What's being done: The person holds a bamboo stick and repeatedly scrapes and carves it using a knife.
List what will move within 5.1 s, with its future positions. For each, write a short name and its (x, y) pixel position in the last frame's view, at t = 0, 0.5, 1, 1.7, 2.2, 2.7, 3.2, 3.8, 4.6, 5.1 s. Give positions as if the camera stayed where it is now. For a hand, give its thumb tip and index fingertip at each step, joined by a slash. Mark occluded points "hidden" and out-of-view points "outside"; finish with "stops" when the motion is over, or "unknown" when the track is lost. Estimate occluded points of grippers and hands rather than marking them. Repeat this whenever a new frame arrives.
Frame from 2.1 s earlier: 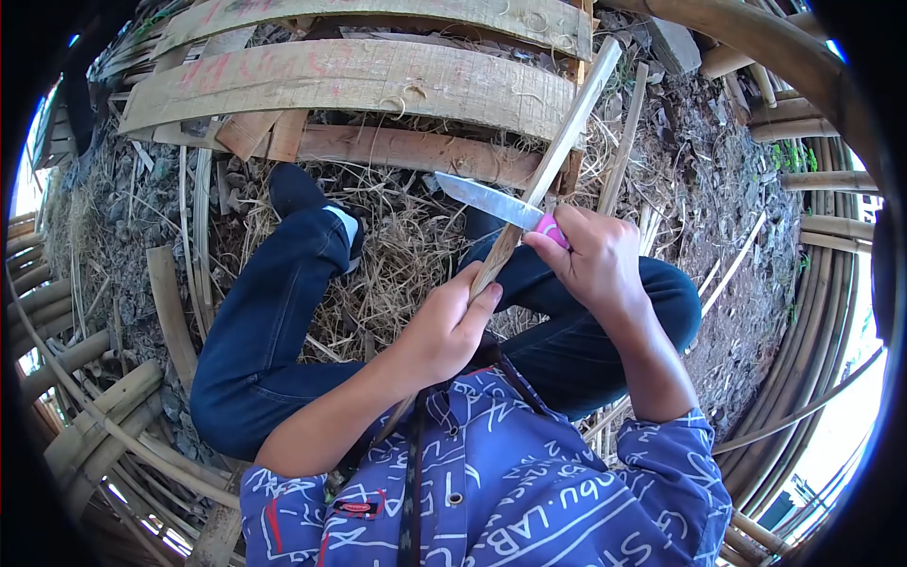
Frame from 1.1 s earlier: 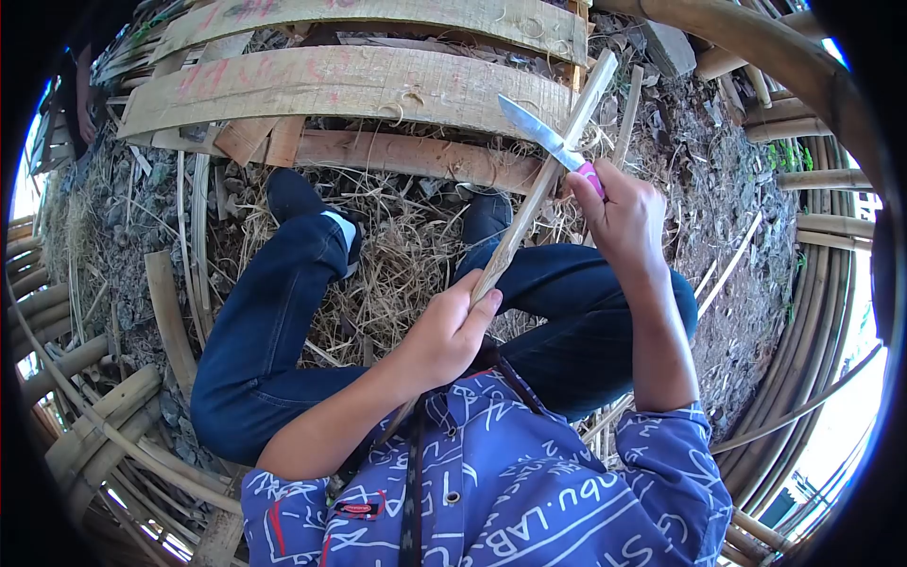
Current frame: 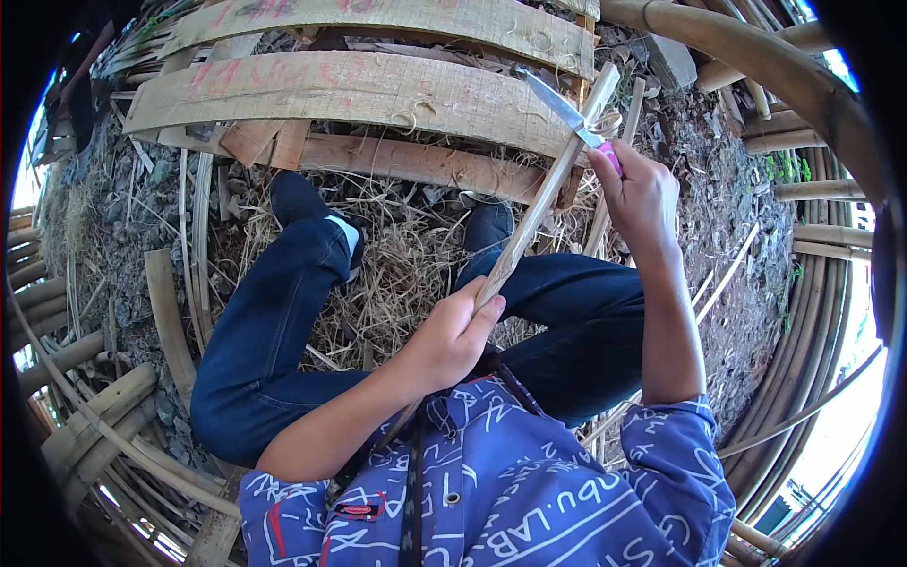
split bamboo stick: (509, 258) (509, 262) (507, 258) (477, 237) (457, 198) (479, 203) (489, 223) (496, 218) (497, 219) (503, 239)
knife with pink handle: (585, 133) (605, 109) (604, 90) (666, 79) (650, 146) (507, 188) (502, 206) (518, 182) (515, 184) (571, 120)
left hand: (500, 296)/(503, 302) (502, 300)/(507, 302) (499, 294)/(497, 305) (468, 286)/(460, 312) (457, 236)/(449, 269) (478, 241)/(462, 280) (494, 258)/(475, 285) (493, 263)/(483, 292) (496, 263)/(481, 293) (501, 275)/(486, 303)
right hand: (585, 148)/(612, 168) (605, 122)/(625, 146) (606, 102)/(627, 125) (672, 92)/(673, 132) (647, 131)/(639, 179) (513, 208)/(544, 218) (509, 228)/(551, 228) (520, 204)/(559, 207) (518, 206)/(556, 209) (568, 138)/(589, 156)

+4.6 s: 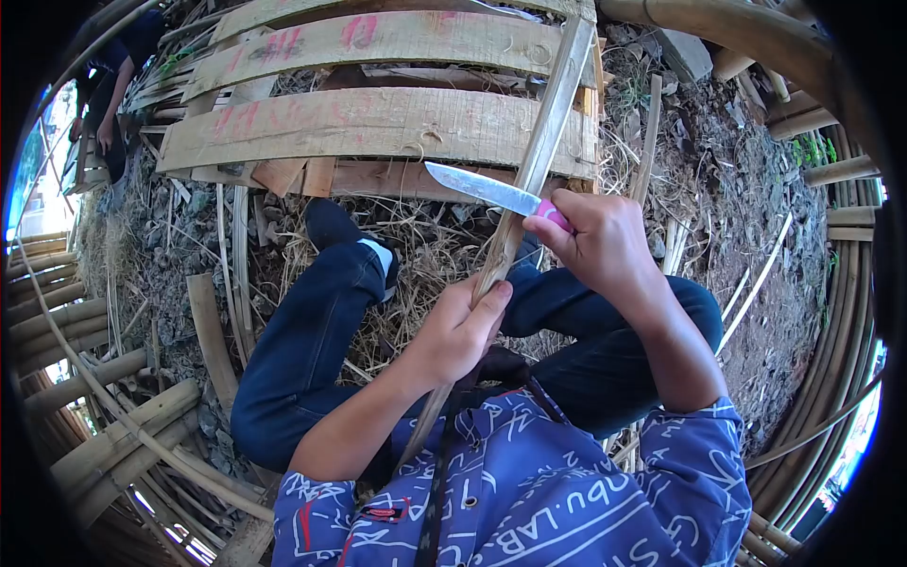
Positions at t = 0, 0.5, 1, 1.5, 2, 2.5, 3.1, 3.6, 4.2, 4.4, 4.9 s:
split bamboo stick: (506, 238) (515, 257) (517, 256) (520, 261) (516, 261) (462, 247) (462, 246) (461, 246) (465, 248) (464, 250) (450, 252)
knife with pink handle: (520, 203) (571, 133) (581, 118) (597, 83) (599, 69) (688, 48) (593, 135) (575, 120) (560, 133) (550, 139) (498, 186)
left hand: (507, 281)/(495, 310) (514, 292)/(501, 319) (515, 298)/(501, 327) (517, 300)/(505, 325) (515, 298)/(500, 325) (462, 298)/(448, 334) (446, 254)/(461, 301) (424, 270)/(409, 228) outside (464, 312)/(416, 232) (452, 266)/(456, 304)
right hand: (524, 225)/(564, 224) (568, 152)/(595, 167) (580, 131)/(608, 149) (597, 93)/(621, 113) (599, 77)/(622, 96) (693, 58)/(699, 90) (585, 145)/(603, 196) (518, 171)/(543, 175) (505, 184)/(530, 191) (505, 183)/(521, 195) (503, 206)/(531, 218)

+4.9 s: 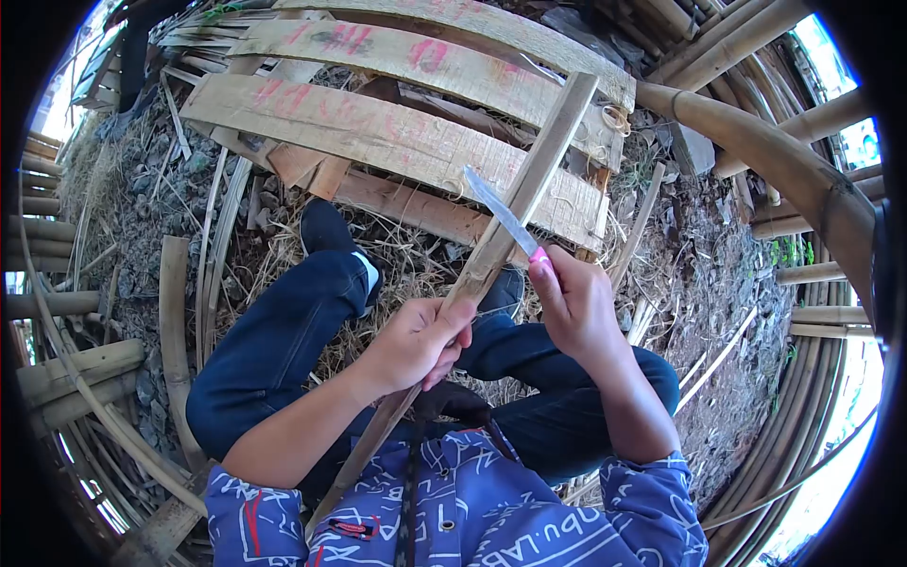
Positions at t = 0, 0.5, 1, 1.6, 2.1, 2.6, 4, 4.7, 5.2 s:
split bamboo stick: (469, 289) (466, 300) (469, 296) (484, 282) (493, 275) (482, 287) (497, 291) (495, 290) (503, 287)
knife with pink handle: (526, 241) (517, 257) (514, 267) (515, 267) (517, 270) (513, 274) (559, 216) (514, 280) (532, 251)
left hand: (469, 303)/(463, 337) (489, 322)/(465, 343) (494, 325)/(467, 340) (495, 328)/(474, 341) (496, 329)/(477, 340) (491, 329)/(477, 328) (486, 342)/(480, 327) (502, 338)/(494, 313) (501, 341)/(496, 316)
right hand: (529, 260)/(544, 276) (518, 277)/(544, 288) (507, 288)/(547, 291) (518, 289)/(559, 286) (520, 290)/(563, 294) (516, 294)/(556, 299) (562, 239)/(594, 253) (518, 299)/(559, 306) (533, 270)/(573, 276)

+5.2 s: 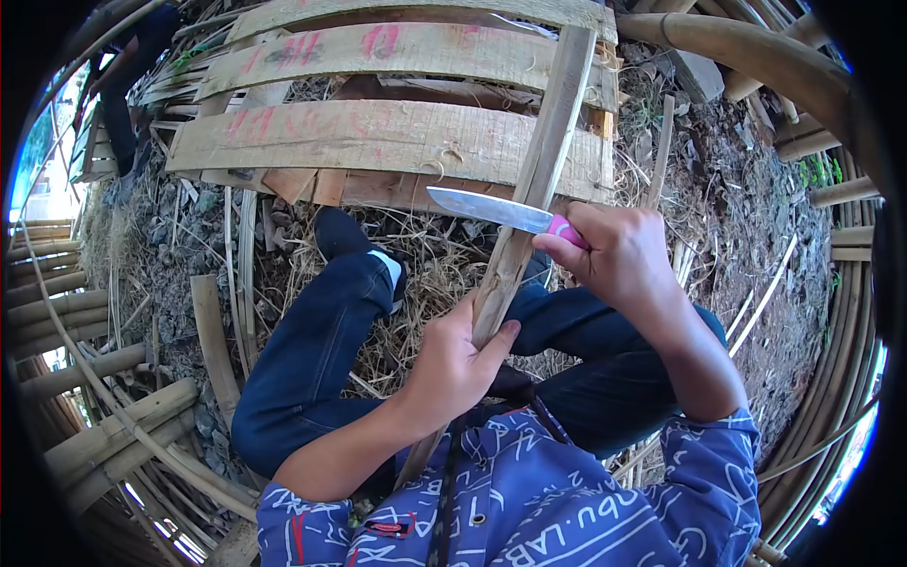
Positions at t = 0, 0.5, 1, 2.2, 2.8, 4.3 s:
split bamboo stick: (507, 264) (525, 261) (532, 267) (478, 250) (512, 260) (509, 264)
knife with pink handle: (529, 220) (570, 155) (594, 129) (689, 94) (598, 172) (526, 259)
left hand: (514, 323)/(506, 296) (525, 334)/(518, 311) (527, 335)/(520, 312) (498, 330)/(488, 316) (521, 318)/(511, 314) (518, 304)/(494, 298)
right hand: (531, 241)/(581, 238) (576, 178)/(617, 188) (600, 148)/(638, 164) (697, 118)/(702, 154) (603, 190)/(621, 210) (536, 275)/(581, 276)

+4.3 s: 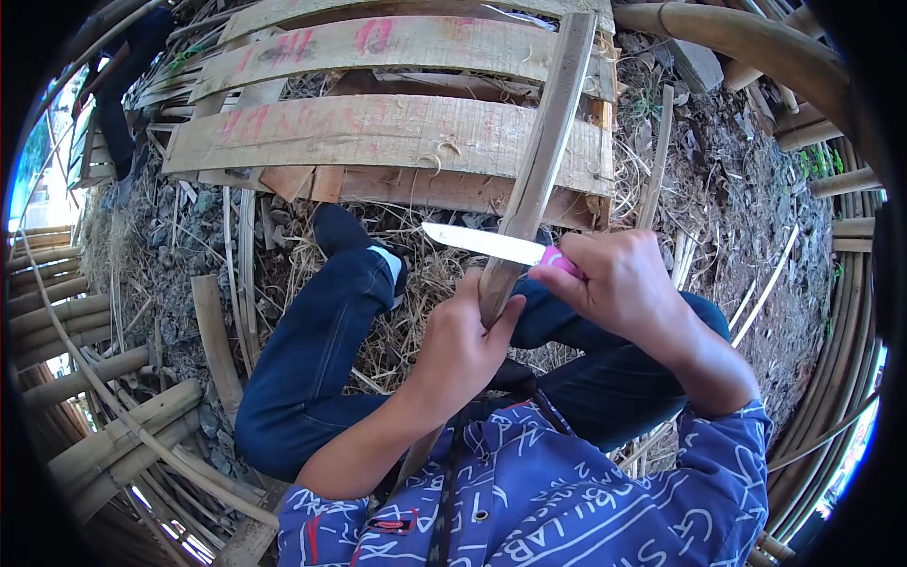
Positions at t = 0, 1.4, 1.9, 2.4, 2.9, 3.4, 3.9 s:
split bamboo stick: (509, 258) (500, 261) (504, 262) (524, 285) (511, 285) (507, 271) (516, 275)
knife with pink handle: (526, 252) (531, 240) (553, 205) (617, 114) (547, 232) (554, 215) (560, 198)
left hand: (518, 297)/(494, 292) (509, 300)/(483, 297) (512, 305)/(486, 299) (524, 330)/(501, 323) (509, 332)/(510, 312) (509, 316)/(497, 304) (503, 327)/(496, 304)
right hand: (536, 268)/(582, 268) (545, 258)/(587, 263) (554, 225)/(597, 232) (622, 128)/(640, 162) (559, 252)/(595, 251) unknown

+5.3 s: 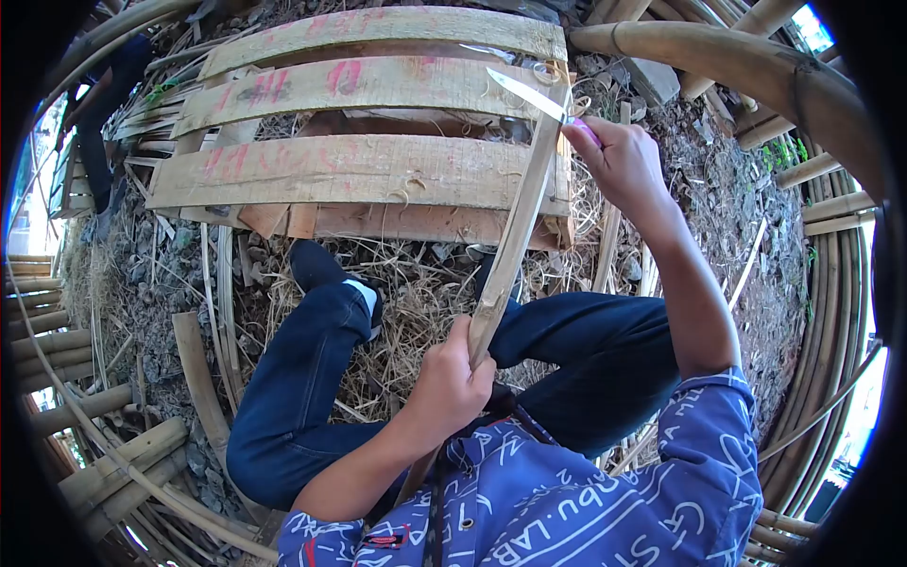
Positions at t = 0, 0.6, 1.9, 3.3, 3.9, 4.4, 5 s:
split bamboo stick: (495, 295) (472, 284) (476, 286) (497, 313) (471, 292) (480, 296) (497, 316)
knife with pink handle: (558, 113) (616, 91) (500, 244) (593, 75) (539, 241) (500, 282) (565, 157)
left hand: (486, 352)/(477, 333) (469, 342)/(462, 333) (476, 330)/(461, 320) (489, 354)/(475, 346) (482, 330)/(462, 323) (487, 334)/(465, 328) (498, 352)/(477, 343)
right hand: (563, 126)/(574, 138) (626, 100)/(643, 135) (505, 259)/(548, 261) (599, 83)/(620, 107) (540, 256)/(564, 264) (504, 298)/(549, 300) (568, 172)/(594, 195)

